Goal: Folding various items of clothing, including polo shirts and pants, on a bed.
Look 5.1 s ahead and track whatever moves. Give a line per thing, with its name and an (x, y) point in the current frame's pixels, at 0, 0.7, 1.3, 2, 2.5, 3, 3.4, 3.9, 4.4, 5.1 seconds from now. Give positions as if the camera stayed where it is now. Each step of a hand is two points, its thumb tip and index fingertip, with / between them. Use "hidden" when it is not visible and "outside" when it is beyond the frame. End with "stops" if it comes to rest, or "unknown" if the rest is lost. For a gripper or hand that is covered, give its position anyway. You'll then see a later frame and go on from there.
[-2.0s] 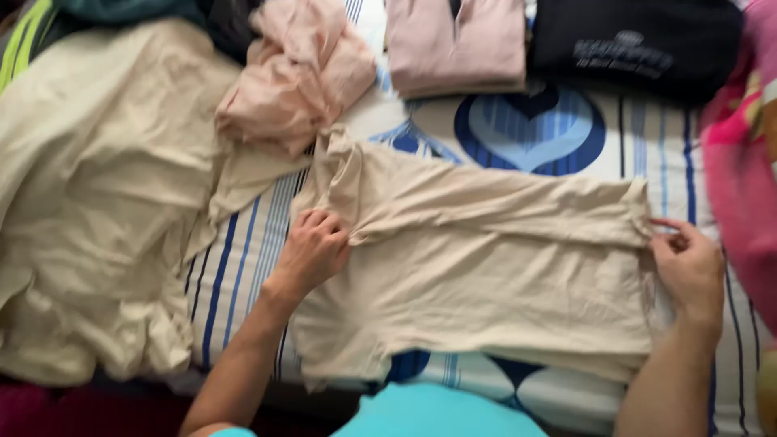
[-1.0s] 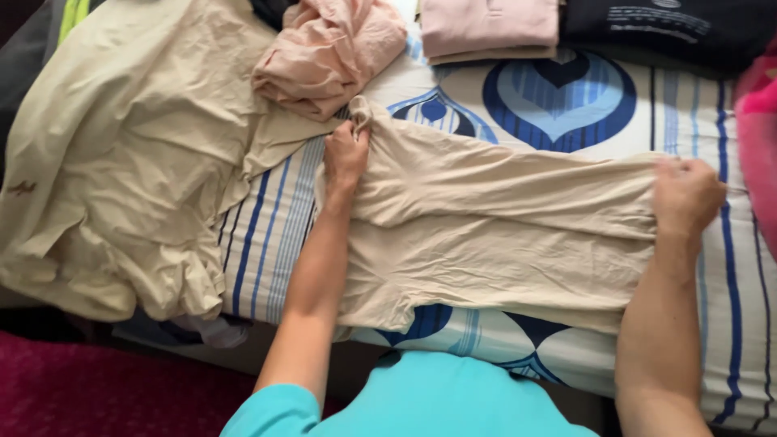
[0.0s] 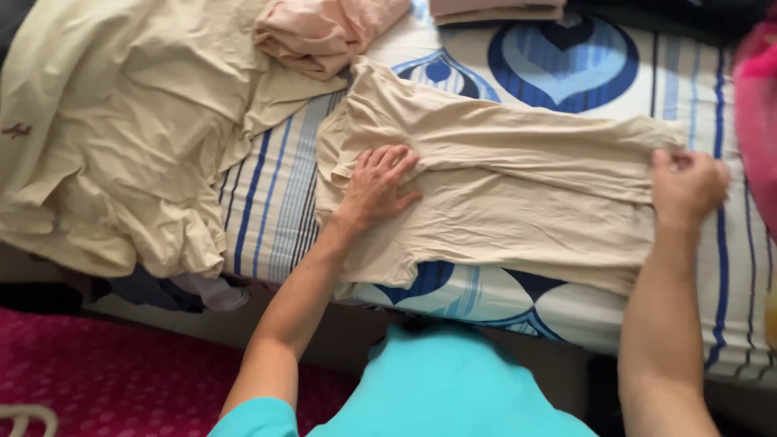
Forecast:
beige T-shirt: (492, 188) (503, 190) (504, 180) (500, 182) (510, 171) (512, 176) (487, 177) (485, 178) (492, 176) (495, 171)
left hand: (416, 190)/(413, 159) (377, 171)/(377, 163) (335, 189)/(343, 167) (343, 177)/(363, 161) (340, 100)/(343, 104) (404, 106)/(403, 74) (404, 115)/(394, 82) (378, 67)/(366, 67) (398, 92)/(385, 66) (394, 118)/(409, 100)
right hand: (663, 164)/(679, 164) (393, 171)/(400, 156) (437, 188)/(419, 168) (425, 197)/(409, 186) (438, 92)/(439, 101) (408, 111)/(414, 79) (605, 133)/(632, 117) (662, 108)/(664, 120) (673, 151)/(692, 165) (689, 174)/(692, 171)

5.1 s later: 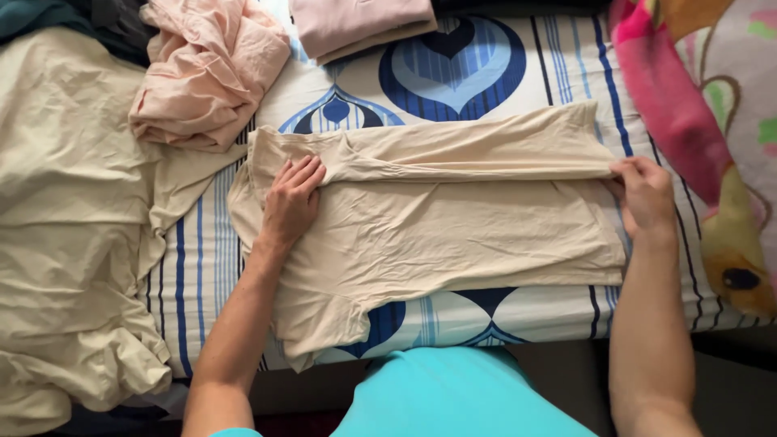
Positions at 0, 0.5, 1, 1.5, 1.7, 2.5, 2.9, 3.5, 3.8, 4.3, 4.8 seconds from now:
beige T-shirt: (431, 212) (433, 218) (429, 225) (436, 220) (421, 218) (441, 242) (436, 223) (449, 223) (458, 198) stops
left hand: (315, 187)/(325, 166) (328, 167)/(312, 135) (308, 301)/(286, 281) (320, 368)/(320, 353) (311, 353)/(305, 349) (286, 407)/(292, 392) (282, 392)/(288, 383) (307, 338)/(304, 335) (293, 233)/(290, 227) (290, 197)/(268, 183) (273, 200)/(268, 196)
right hand: (614, 164)/(616, 162) (525, 138)/(541, 108) (620, 253)/(630, 235) (458, 337)/(452, 320) (339, 385)/(326, 360) (395, 370)/(374, 365) (589, 303)/(592, 287) (635, 275)/(642, 274) (628, 199)/(630, 195) (354, 221)/(366, 200) (356, 194)/(353, 186)

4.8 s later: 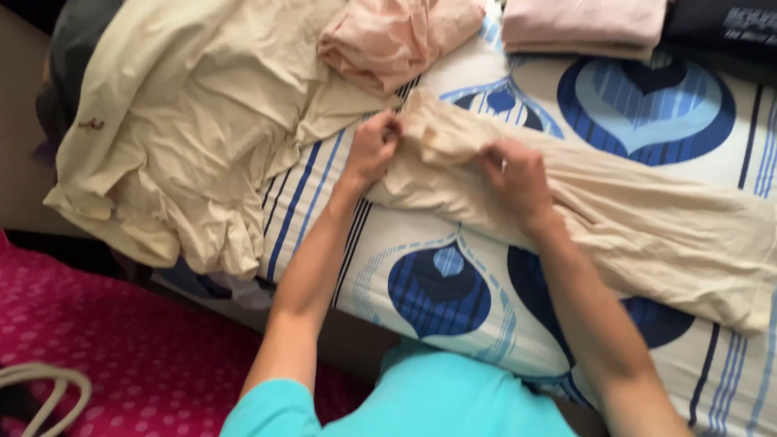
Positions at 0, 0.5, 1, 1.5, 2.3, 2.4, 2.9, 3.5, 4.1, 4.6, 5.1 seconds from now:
beige T-shirt: (577, 212) (571, 210) (534, 187) (526, 195) (499, 176) (490, 169) (486, 176) (529, 202) (470, 186) (471, 189) (465, 175)
left hand: (402, 134)/(401, 129) (434, 202)/(445, 188) (616, 283)/(643, 237) (708, 301)/(752, 258) (505, 232)/(495, 195) (554, 244)/(574, 205) (572, 268)/(589, 221) (624, 296)/(624, 252) (419, 203)/(391, 167) (468, 192)/(442, 151) (477, 217)/(459, 172)
right hand: (482, 160)/(483, 152) (498, 252)/(505, 231) (708, 263)/(747, 243) outside (556, 160)/(554, 134) (560, 168)/(557, 141) (624, 185)/(600, 160) (664, 161)/(657, 159) (465, 112)/(460, 96) (468, 156)/(459, 124) (466, 174)/(458, 143)

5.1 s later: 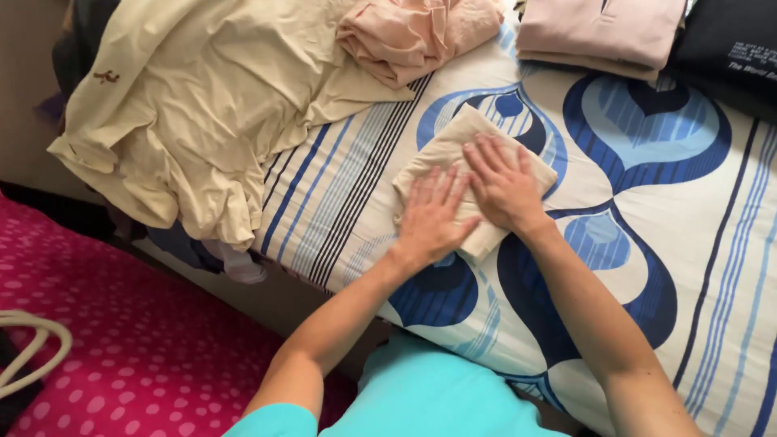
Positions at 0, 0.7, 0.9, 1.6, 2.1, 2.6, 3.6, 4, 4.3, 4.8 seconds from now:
beige T-shirt: (471, 180) (471, 198) (469, 202) (576, 231) (550, 243) (552, 237) (550, 244) (568, 224) (659, 12) (619, 10)
left hand: (480, 222)/(468, 175) (519, 179)/(560, 194) (519, 191)/(533, 201) (495, 268)/(511, 257) (534, 176)/(529, 163) (526, 158)/(552, 150) (517, 220)/(494, 199) (523, 194)/(519, 153) outside (609, 18)/outside
right hand: (473, 178)/(469, 146) (500, 244)/(497, 247) (485, 241)/(506, 228) (588, 322)/(581, 294) (614, 218)/(627, 212) (617, 199)/(635, 184) (590, 261)/(615, 257) (620, 232)/(644, 222) (755, 8)/outside (620, 24)/outside

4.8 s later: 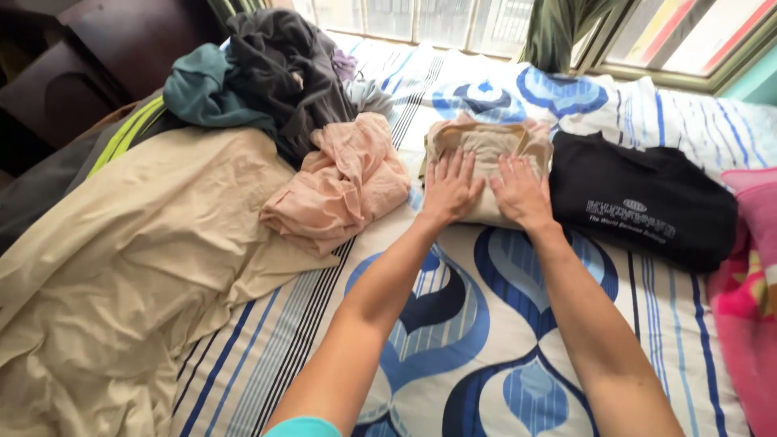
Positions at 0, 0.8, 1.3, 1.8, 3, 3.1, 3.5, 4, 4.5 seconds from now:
beige T-shirt: (488, 170) (499, 173) (518, 140) (496, 160) hidden hidden hidden (475, 221) (475, 221)
cream polo shirt with small logo: (134, 279) (134, 279) (134, 279) (134, 279) (160, 247) (157, 253) (156, 306) (332, 240) (501, 308)
left hand: (483, 177)/(471, 147) (469, 168)/(435, 160) (478, 123)/(461, 114) (497, 165)/(484, 136) (57, 273)/outside (75, 283)/(2, 260) (4, 352)/outside (126, 213)/(122, 208) (347, 322)/(343, 324)
right hand: (492, 179)/(503, 155) (528, 173)/(548, 170) (557, 130)/(564, 131) (510, 163)/(522, 143) (154, 212)/(131, 184) (129, 210)/(93, 180) (187, 229)/(180, 216) (478, 159)/(484, 152) (700, 396)/(702, 398)

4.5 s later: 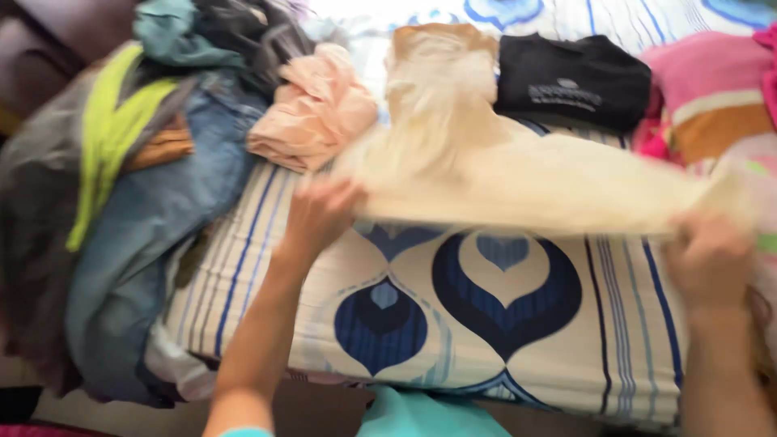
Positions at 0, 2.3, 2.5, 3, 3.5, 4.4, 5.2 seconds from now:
cream polo shirt with small logo: (498, 170) (528, 188) (502, 229) (510, 223) (487, 241) (480, 230) (490, 247)
left hand: (358, 190)/(355, 190) (346, 260)/(349, 258) (340, 312)/(352, 305) (378, 236)/(391, 207) (342, 148)/(330, 153) (403, 107)/(399, 98) (379, 201)/(385, 198)

